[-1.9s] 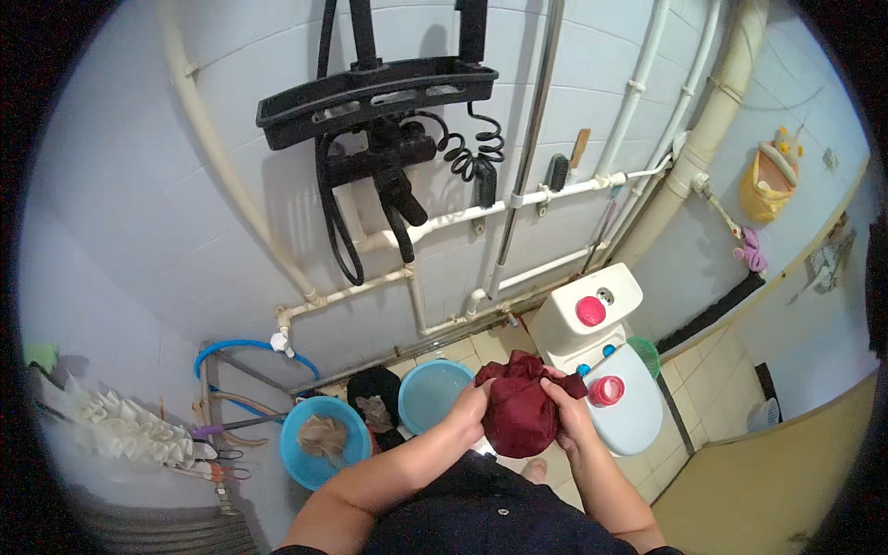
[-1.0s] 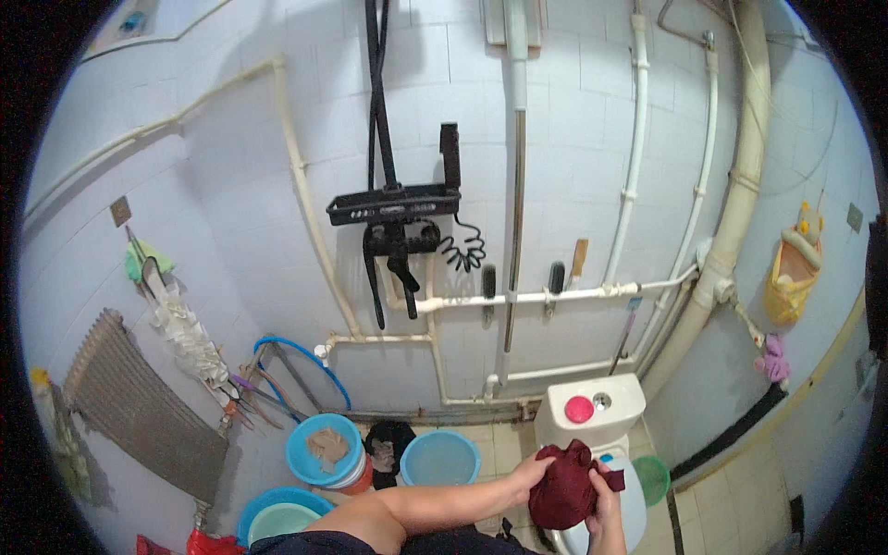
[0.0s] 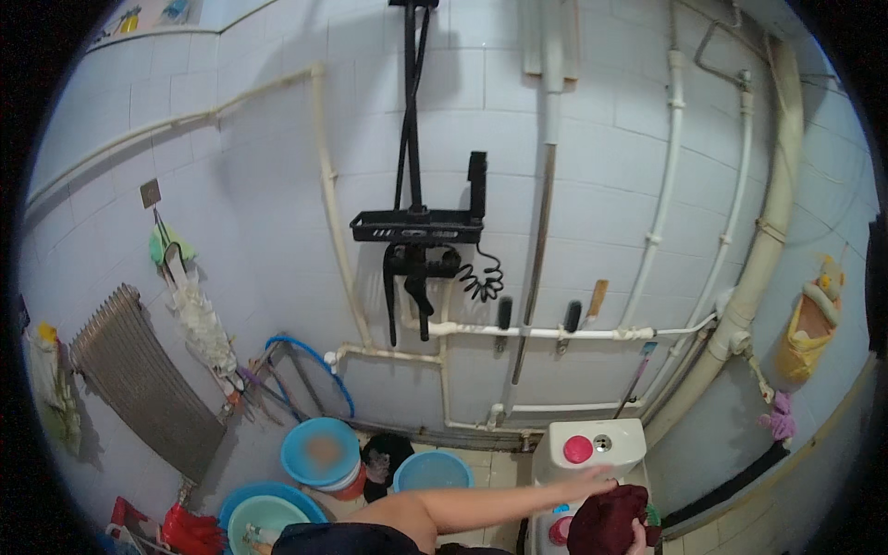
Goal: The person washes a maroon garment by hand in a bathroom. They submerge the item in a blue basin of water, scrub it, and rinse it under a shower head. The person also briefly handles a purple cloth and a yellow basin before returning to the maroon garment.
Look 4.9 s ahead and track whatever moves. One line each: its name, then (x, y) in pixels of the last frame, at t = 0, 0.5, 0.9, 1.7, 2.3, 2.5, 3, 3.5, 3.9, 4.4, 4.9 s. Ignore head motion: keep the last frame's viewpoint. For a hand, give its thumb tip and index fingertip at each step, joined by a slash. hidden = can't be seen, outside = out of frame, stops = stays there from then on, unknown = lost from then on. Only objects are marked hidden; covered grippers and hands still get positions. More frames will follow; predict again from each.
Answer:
maroon garment: (608, 522) hidden hidden hidden (609, 521) (615, 526) outside hidden hidden hidden hidden
left hand: (611, 480)/(609, 465) (441, 336)/(446, 312) (439, 315)/(454, 296) (424, 265)/(400, 252) (429, 257)/(410, 260) (407, 275)/(396, 268) (649, 550)/(654, 539) unknown

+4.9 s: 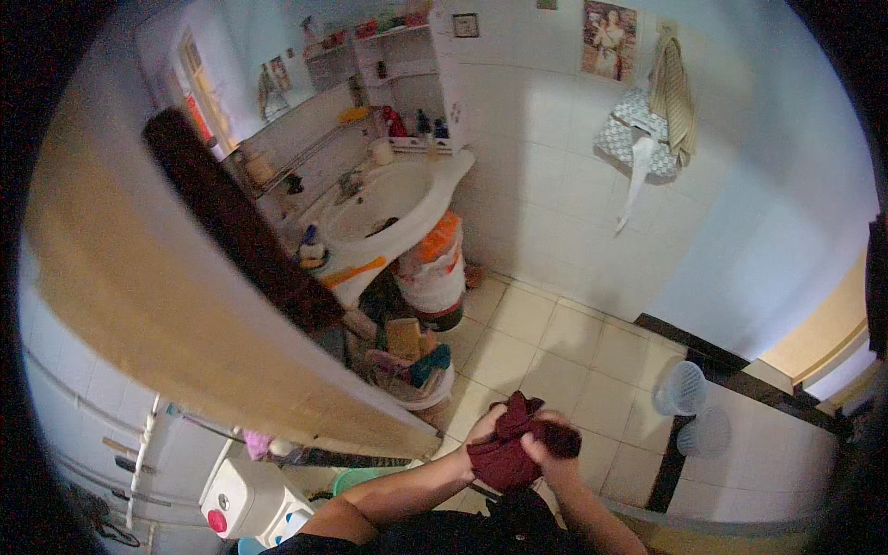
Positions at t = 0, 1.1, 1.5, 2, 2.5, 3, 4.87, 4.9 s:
maroon garment: (511, 445) (684, 342) (745, 383) (782, 392) (823, 423) (810, 478) hidden hidden
left hand: (514, 409)/(535, 412) (686, 319)/(694, 336) (756, 357)/(755, 371) (786, 384)/(784, 394) (829, 416)/(833, 425) (817, 464)/(814, 474) unknown
right hand: (529, 436)/(538, 420) (706, 333)/(709, 338) (758, 389)/(750, 387) (800, 398)/(791, 404) (826, 414)/(831, 418) (821, 486)/(814, 484) unknown

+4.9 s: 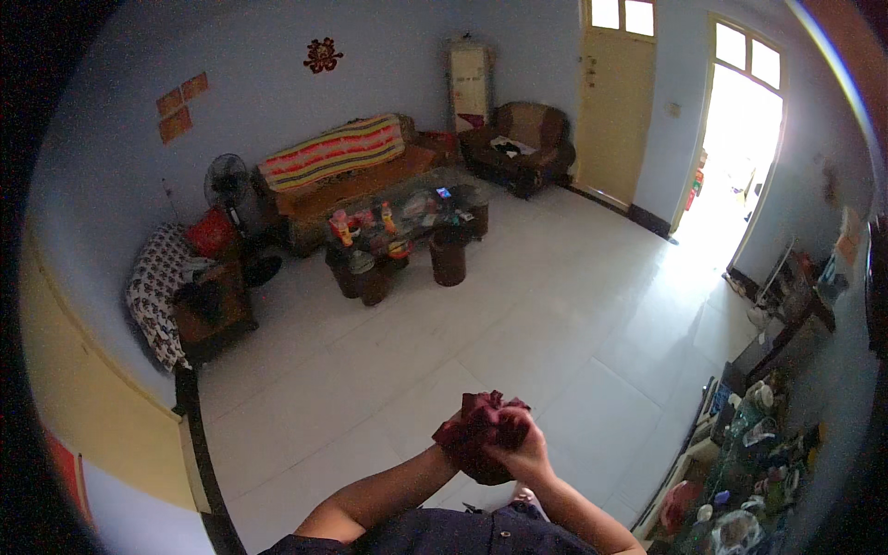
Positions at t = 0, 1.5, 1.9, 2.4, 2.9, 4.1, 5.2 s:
maroon garment: (481, 437) (489, 244) (549, 224) (576, 215) (577, 231) (599, 513) outside
left hand: (501, 413)/(511, 403) (475, 240)/(487, 235) (532, 209)/(534, 213) (561, 199)/(572, 205) (581, 225)/(587, 230) (643, 487)/(633, 498) outside
right hand: (492, 434)/(506, 407) (495, 236)/(499, 223) (549, 218)/(550, 214) (586, 206)/(587, 209) (579, 223)/(593, 222) (608, 554)/outside outside

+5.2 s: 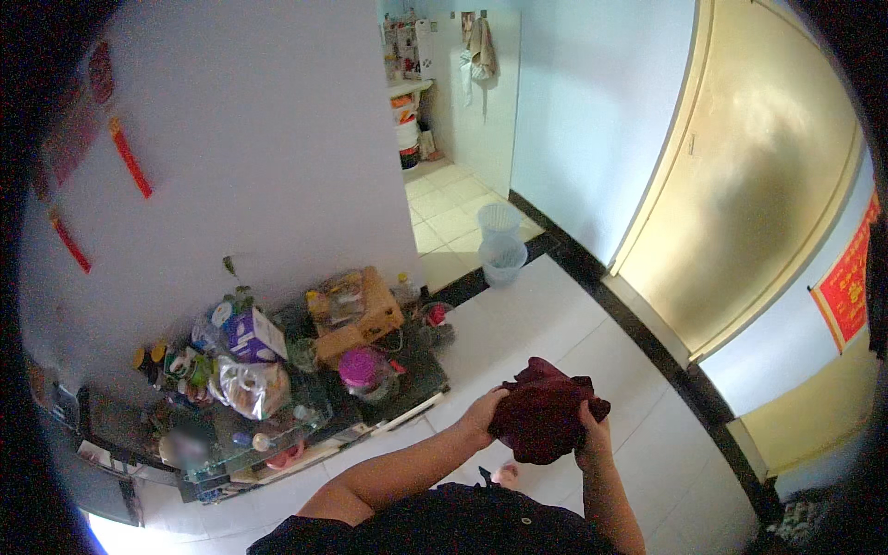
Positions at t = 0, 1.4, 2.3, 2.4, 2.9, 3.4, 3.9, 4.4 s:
maroon garment: (542, 413) (502, 168) (449, 152) (448, 153) (468, 138) (511, 109) (513, 92) (456, 69)
left hand: (513, 395)/(523, 390) (466, 152)/(478, 150) (424, 141)/(433, 139) (422, 142)/(433, 140) (448, 128)/(457, 126) (494, 110)/(501, 109) (483, 84)/(495, 88) (446, 51)/(445, 45)
right hand: (585, 402)/(579, 394) (531, 173)/(528, 169) (540, 147)/(539, 151) (540, 144)/(539, 147) (540, 138)/(537, 143) (515, 108)/(515, 104) (532, 81)/(528, 86) (487, 98)/(483, 102)

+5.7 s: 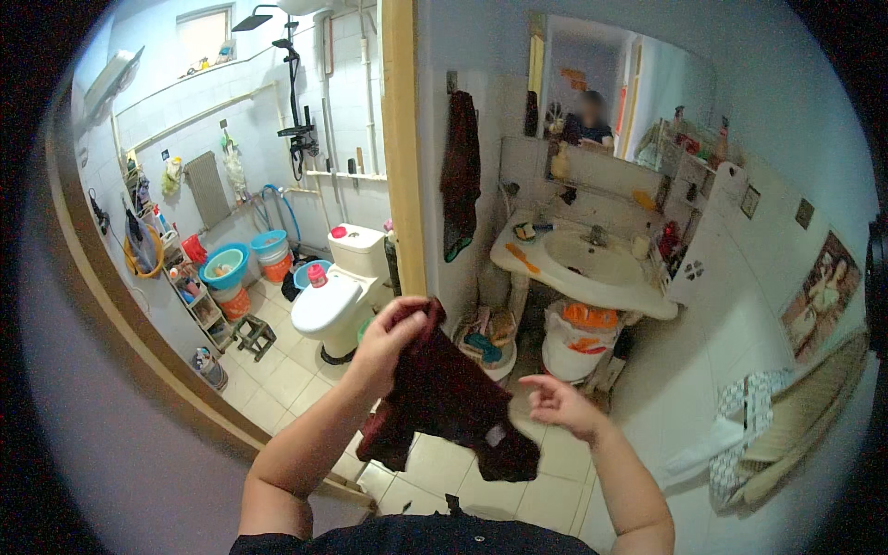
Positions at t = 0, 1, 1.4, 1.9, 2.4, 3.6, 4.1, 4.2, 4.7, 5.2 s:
maroon garment: (441, 398) (399, 296) (396, 263) (402, 261) (410, 265) (412, 236) (413, 247) (412, 250) (375, 265) (393, 252)
left hand: (422, 316)/(428, 304) (364, 248)/(364, 228) (335, 216)/(331, 204) (376, 203)/(377, 195) (384, 219)/(384, 207) (316, 217)/(325, 215) (412, 212)/(400, 193) (399, 211)/(395, 202) (350, 208)/(350, 199) (332, 223)/(335, 222)
right hand: (531, 419)/(524, 381) (472, 287)/(462, 276) (479, 265)/(471, 256) (423, 284)/(416, 267) (415, 282)/(412, 250) (452, 176)/(442, 179) (389, 201)/(384, 197) (397, 205)/(391, 181) (426, 254)/(421, 249) (452, 206)/(444, 202)

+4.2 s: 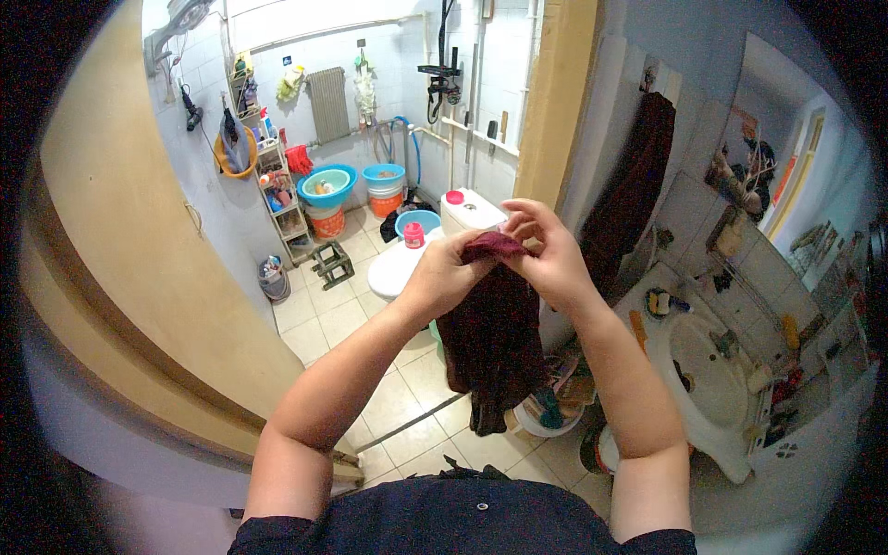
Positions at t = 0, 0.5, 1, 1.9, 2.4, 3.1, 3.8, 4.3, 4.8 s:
maroon garment: (491, 333) (437, 317) (465, 317) (491, 319) (425, 302) (353, 324) (286, 238) (322, 265) (341, 230)
left hand: (497, 260)/(499, 239) (421, 228)/(427, 210) (390, 238)/(398, 234) (407, 217)/(426, 220) (312, 230)/(326, 229) (263, 251)/(275, 246) (275, 188)/(284, 180) (250, 278)/(255, 275) (311, 247)/(337, 238)
right hand: (497, 251)/(503, 205) (521, 313)/(518, 304) (584, 276)/(575, 264) (563, 205)/(537, 210) (505, 173)/(481, 183) (397, 220)/(398, 220) (356, 357)/(356, 290) (355, 243)/(356, 235) (347, 195)/(336, 195)

